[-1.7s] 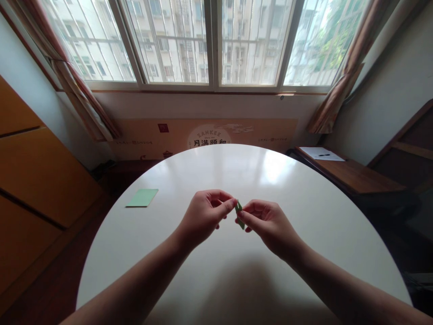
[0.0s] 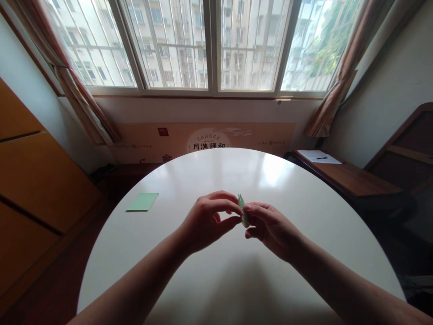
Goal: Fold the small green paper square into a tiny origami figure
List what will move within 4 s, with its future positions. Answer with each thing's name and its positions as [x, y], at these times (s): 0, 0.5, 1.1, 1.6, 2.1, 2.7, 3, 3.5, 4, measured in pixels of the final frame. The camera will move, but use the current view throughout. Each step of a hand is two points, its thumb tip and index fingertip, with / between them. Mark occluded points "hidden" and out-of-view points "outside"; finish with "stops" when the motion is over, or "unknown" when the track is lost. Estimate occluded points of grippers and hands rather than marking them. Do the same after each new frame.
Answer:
left hand: [243, 219]/[245, 220] [241, 215]/[242, 220] [242, 205]/[238, 209] [242, 202]/[238, 207] [244, 210]/[242, 210] [243, 207]/[243, 205] [243, 208]/[244, 208] [243, 208]/[242, 211] [242, 209]/[242, 215]
right hand: [243, 207]/[240, 215] [243, 208]/[241, 215] [242, 207]/[241, 212] [241, 211]/[238, 204] [241, 212]/[241, 205] [242, 212]/[243, 208] [242, 211]/[244, 209] [239, 211]/[241, 204] [240, 209]/[243, 215]

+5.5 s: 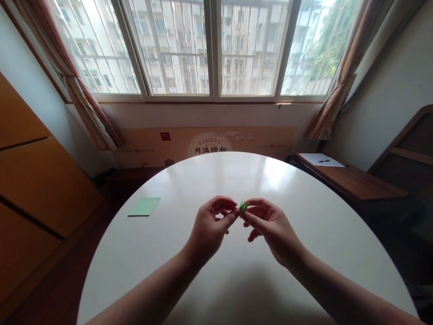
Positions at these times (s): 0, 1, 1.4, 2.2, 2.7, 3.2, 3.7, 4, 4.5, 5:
left hand: [242, 211]/[237, 209] [245, 213]/[245, 214] [243, 213]/[244, 215] [243, 213]/[244, 212] [242, 216]/[241, 206] [243, 217]/[245, 214] [245, 219]/[247, 217] [244, 217]/[245, 220] [244, 215]/[243, 217] [242, 213]/[242, 217]
right hand: [242, 214]/[243, 209] [241, 215]/[239, 218] [241, 212]/[239, 217] [245, 210]/[243, 216] stops

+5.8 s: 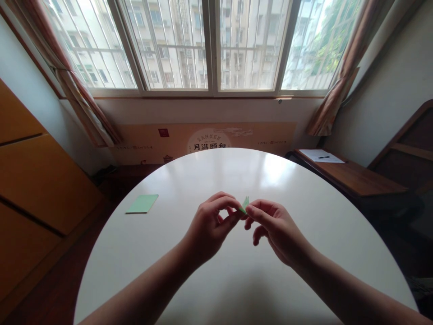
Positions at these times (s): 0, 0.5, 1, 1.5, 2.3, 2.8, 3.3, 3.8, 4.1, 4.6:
left hand: [243, 212]/[244, 216] [246, 211]/[242, 211] [246, 211]/[239, 206] [247, 212]/[245, 213] [245, 211]/[243, 212] [244, 210]/[243, 212] [241, 211]/[240, 214] [241, 212]/[243, 212] stops
right hand: [245, 208]/[243, 217] [245, 211]/[240, 215] [243, 214]/[238, 214] stops

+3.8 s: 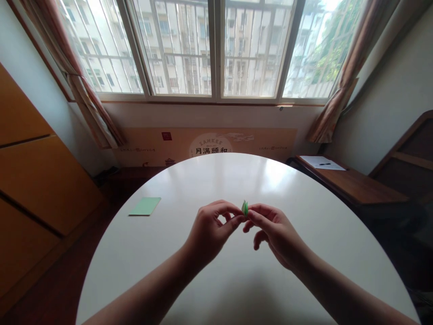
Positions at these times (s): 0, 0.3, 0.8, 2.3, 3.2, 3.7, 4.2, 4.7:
left hand: [243, 217]/[245, 218] [238, 220]/[244, 219] [239, 216]/[245, 216] [244, 217]/[240, 217] [249, 218]/[248, 218] [248, 217]/[248, 221] [245, 217]/[245, 206] [244, 217]/[245, 217]
right hand: [245, 213]/[240, 214] [243, 217]/[241, 217] [242, 218]/[241, 217] [246, 217]/[248, 208] [244, 217]/[241, 217] stops

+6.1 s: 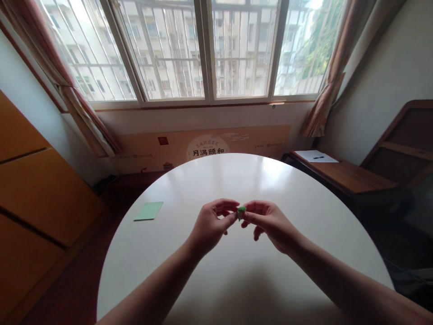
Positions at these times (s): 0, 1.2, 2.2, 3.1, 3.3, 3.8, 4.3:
left hand: [240, 215]/[240, 208] [238, 212]/[244, 212] [247, 217]/[245, 218] [244, 212]/[246, 209] [245, 212]/[246, 208] [242, 211]/[240, 203] [237, 212]/[242, 206]
right hand: [240, 214]/[239, 215] [242, 213]/[240, 214] [244, 219]/[242, 220] [243, 213]/[243, 211] [242, 214]/[244, 212] [241, 214]/[254, 216] [240, 217]/[251, 217]

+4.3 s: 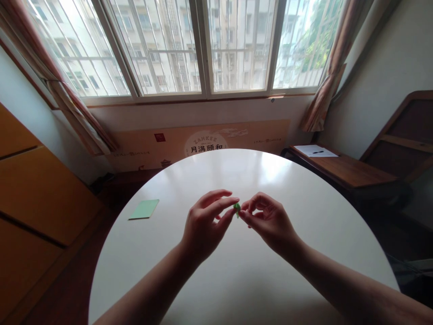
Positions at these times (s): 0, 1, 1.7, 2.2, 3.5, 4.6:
left hand: [234, 210]/[239, 204] [236, 212]/[243, 216] [233, 208]/[235, 205] [240, 210]/[240, 211] [240, 208]/[238, 209] [241, 212]/[239, 216]
right hand: [237, 215]/[249, 215] [241, 212]/[249, 210] [243, 207]/[248, 205] [240, 211]/[244, 204] [236, 216]/[238, 218] [237, 222]/[242, 226]

